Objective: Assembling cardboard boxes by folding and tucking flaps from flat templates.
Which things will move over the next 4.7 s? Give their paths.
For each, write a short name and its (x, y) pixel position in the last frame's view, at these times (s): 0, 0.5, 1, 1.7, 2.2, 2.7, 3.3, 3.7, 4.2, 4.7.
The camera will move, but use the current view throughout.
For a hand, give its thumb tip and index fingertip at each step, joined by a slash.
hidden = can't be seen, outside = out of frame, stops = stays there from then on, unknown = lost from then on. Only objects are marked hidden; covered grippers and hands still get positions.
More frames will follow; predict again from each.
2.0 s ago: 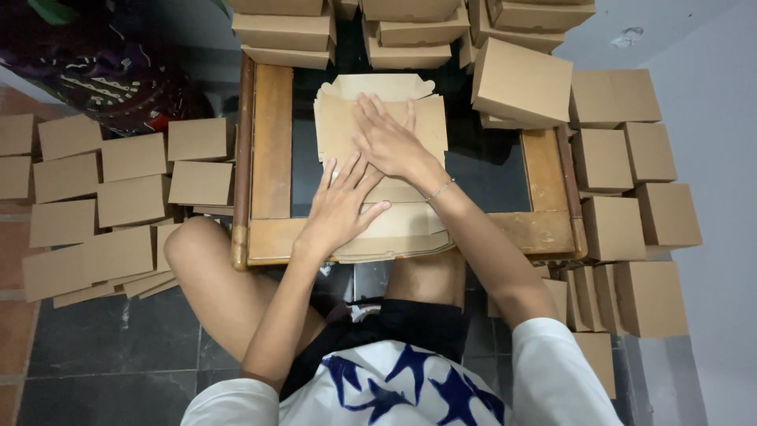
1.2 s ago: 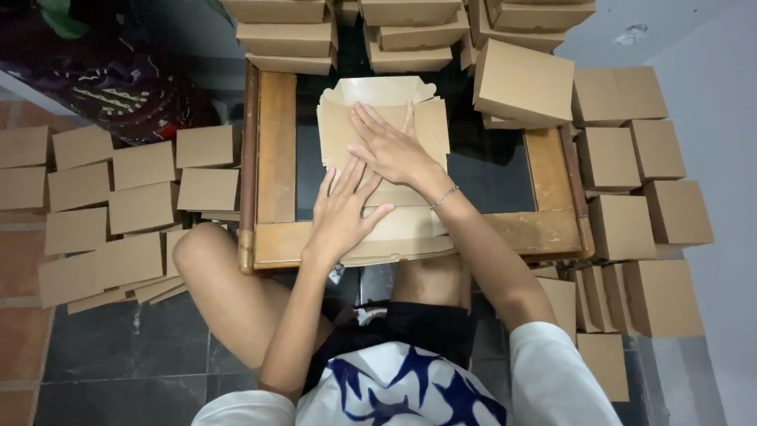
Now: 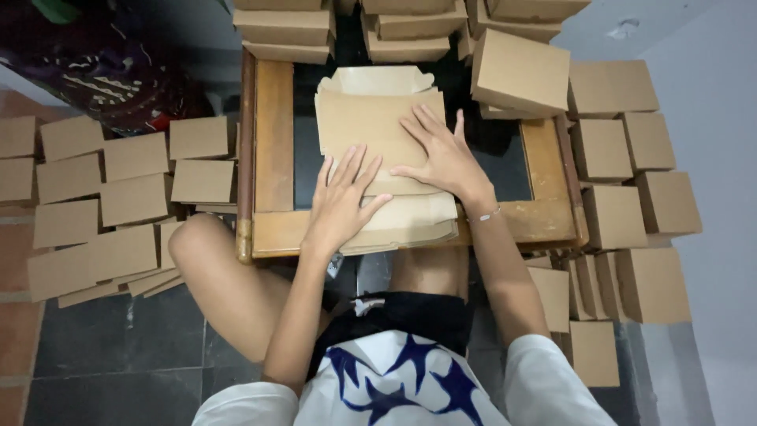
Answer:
flat cardboard box template: (382, 142) (382, 140) (384, 134) (375, 114) (375, 118) (383, 123) (379, 125) (379, 138) (385, 159) (384, 139)
left hand: (390, 198)/(380, 158) (391, 197)/(374, 157) (385, 199)/(370, 169) (382, 191)/(368, 162) (388, 192)/(368, 162) (396, 185)/(371, 153) (387, 179)/(366, 151) (385, 198)/(366, 163) (396, 174)/(394, 151) (385, 128)/(379, 94)
right hand: (393, 174)/(403, 120) (395, 179)/(397, 130) (407, 156)/(407, 131) (405, 50)/(402, 19) (410, 74)/(400, 58) (393, 115)/(391, 93) (387, 97)/(388, 85) (389, 119)/(383, 100) (390, 146)/(378, 116) (387, 127)/(384, 93)

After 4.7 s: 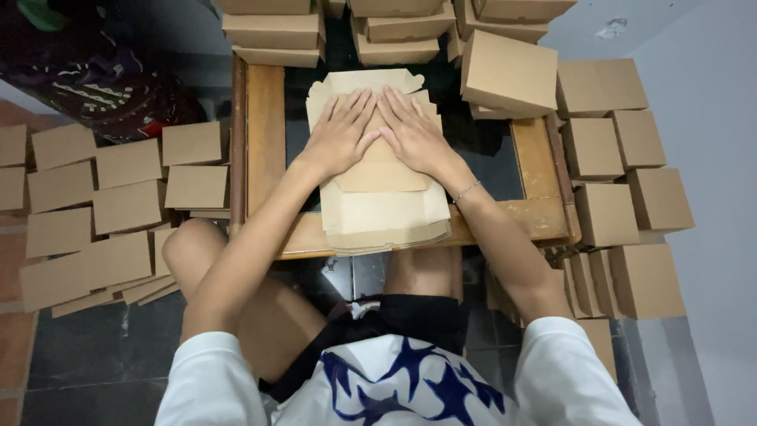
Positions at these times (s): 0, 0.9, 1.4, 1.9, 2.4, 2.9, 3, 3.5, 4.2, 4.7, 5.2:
flat cardboard box template: (378, 142) (378, 141) (377, 142) (379, 143) (379, 142) (380, 141) (381, 142) (381, 142) (381, 146) (384, 115) (370, 101)
left hand: (380, 131)/(373, 99) (373, 129)/(338, 84) (371, 133)/(339, 84) (371, 131)/(336, 83) (373, 133)/(333, 82) (372, 132)/(347, 87) (373, 132)/(347, 86) (376, 132)/(344, 87) (372, 135)/(342, 96) (327, 90)/(330, 79) (336, 94)/(334, 78)
right hand: (381, 130)/(377, 97) (391, 129)/(412, 92) (388, 128)/(399, 91) (372, 124)/(368, 93) (347, 116)/(340, 83) (357, 118)/(351, 93) (361, 117)/(354, 93) (394, 121)/(394, 91) (408, 117)/(417, 93) (490, 105)/(474, 64) (390, 151)/(405, 103)

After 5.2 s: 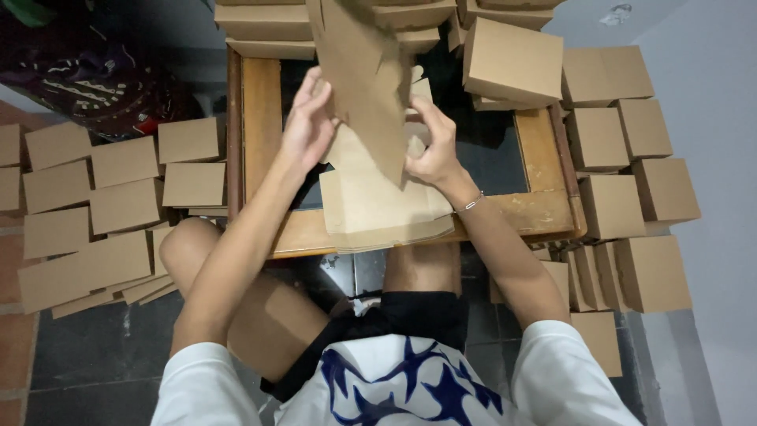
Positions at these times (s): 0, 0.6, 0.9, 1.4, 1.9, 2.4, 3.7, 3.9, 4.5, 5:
flat cardboard box template: (367, 95) (395, 146) (374, 193) (381, 178) stops
left hand: (332, 89)/(330, 72) (303, 73)/(348, 92) (297, 66)/(336, 75) (325, 107)/(336, 90) (326, 106)/(342, 95) (325, 111)/(343, 109) (329, 124)/(341, 82) (329, 120)/(343, 82) (342, 115)/(354, 99) (341, 120)/(356, 99)
right hand: (388, 146)/(403, 96) (416, 120)/(419, 87) (388, 136)/(379, 109) (391, 97)/(385, 83) (402, 97)/(394, 88) (408, 101)/(392, 103) (353, 126)/(352, 114) (347, 124)/(353, 116) (373, 124)/(368, 100) (399, 128)/(402, 101)

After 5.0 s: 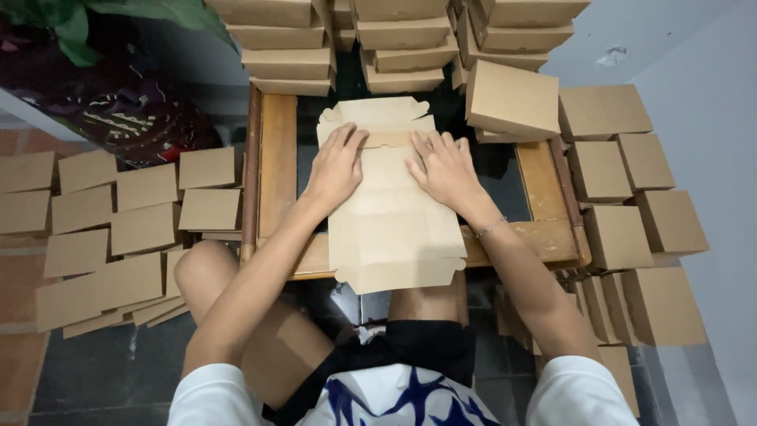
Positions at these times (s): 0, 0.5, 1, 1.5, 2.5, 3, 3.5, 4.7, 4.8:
flat cardboard box template: (392, 208) (393, 211) (395, 214) (423, 187) (431, 203) (435, 215) stops
left hand: (353, 153)/(368, 135) (357, 149)/(368, 135) (344, 134)/(354, 129) (315, 177)/(321, 151) (357, 251)/(354, 223) (358, 256)/(354, 237) (373, 248)/(367, 245) (361, 235)/(369, 220) (361, 235)/(369, 219)
right hand: (407, 161)/(411, 137) (428, 187)/(439, 147) (443, 232)/(454, 192) (467, 161)/(477, 123) (369, 232)/(367, 198) (365, 259)/(363, 219) (380, 252)/(393, 209) (368, 262)/(361, 245) (369, 265)/(362, 246)

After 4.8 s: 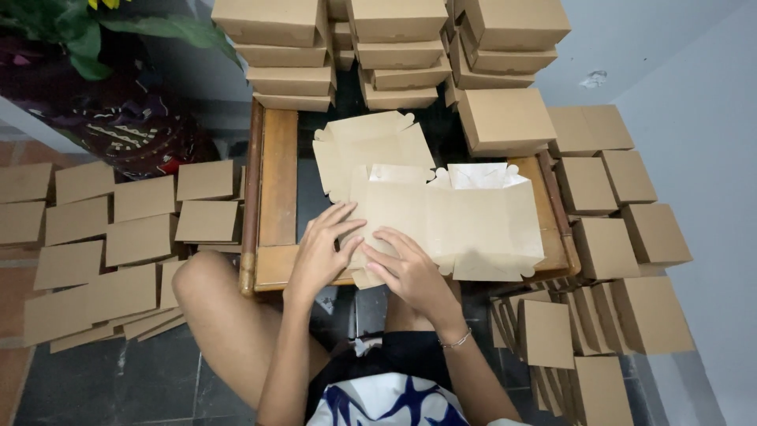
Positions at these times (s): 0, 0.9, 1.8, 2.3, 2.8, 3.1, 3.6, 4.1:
flat cardboard box template: (438, 220) (439, 222) (441, 220) (443, 218) (452, 226) (425, 205) (407, 207) (408, 206)
left hand: (360, 240)/(369, 224) (358, 237)/(362, 225) (376, 252)/(368, 239) (391, 250)/(389, 249) (373, 264)/(360, 199) (372, 266)/(363, 217) (363, 262)/(345, 242) (354, 240)/(358, 241)
right hand: (369, 268)/(362, 249) (355, 293)/(351, 260) (394, 275)/(400, 238) (416, 264)/(410, 240) (435, 250)/(420, 235) (428, 251)/(409, 241) (373, 254)/(351, 238) (375, 240)/(369, 237)

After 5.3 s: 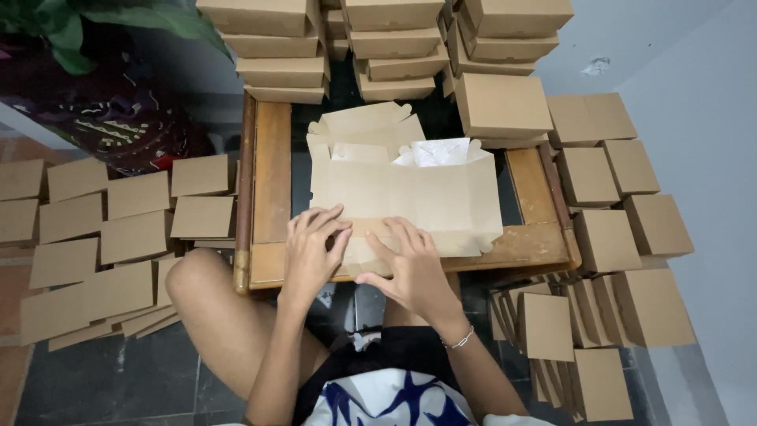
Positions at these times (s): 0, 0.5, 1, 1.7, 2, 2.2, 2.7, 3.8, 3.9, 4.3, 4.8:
flat cardboard box template: (405, 196) (404, 198) (406, 196) (407, 198) (407, 200) (406, 203) (376, 199) (371, 198) stops
left hand: (350, 229)/(351, 227) (352, 228)/(349, 230) (355, 227)/(352, 232) (361, 237)/(353, 222) (358, 239)/(351, 239) (354, 240)/(349, 243) (349, 254)/(339, 239) (371, 230)/(369, 229) (373, 232)/(369, 234) (361, 241)/(370, 233) (354, 243)/(368, 228)
right hand: (357, 281)/(366, 236) (331, 278)/(341, 241) (360, 259)/(358, 234) (394, 257)/(392, 243) (415, 266)/(418, 237) (436, 258)/(427, 237) (390, 263)/(390, 237) (382, 262)/(376, 234) (380, 263)/(376, 231) (375, 262)/(375, 236) (360, 266)/(358, 240)

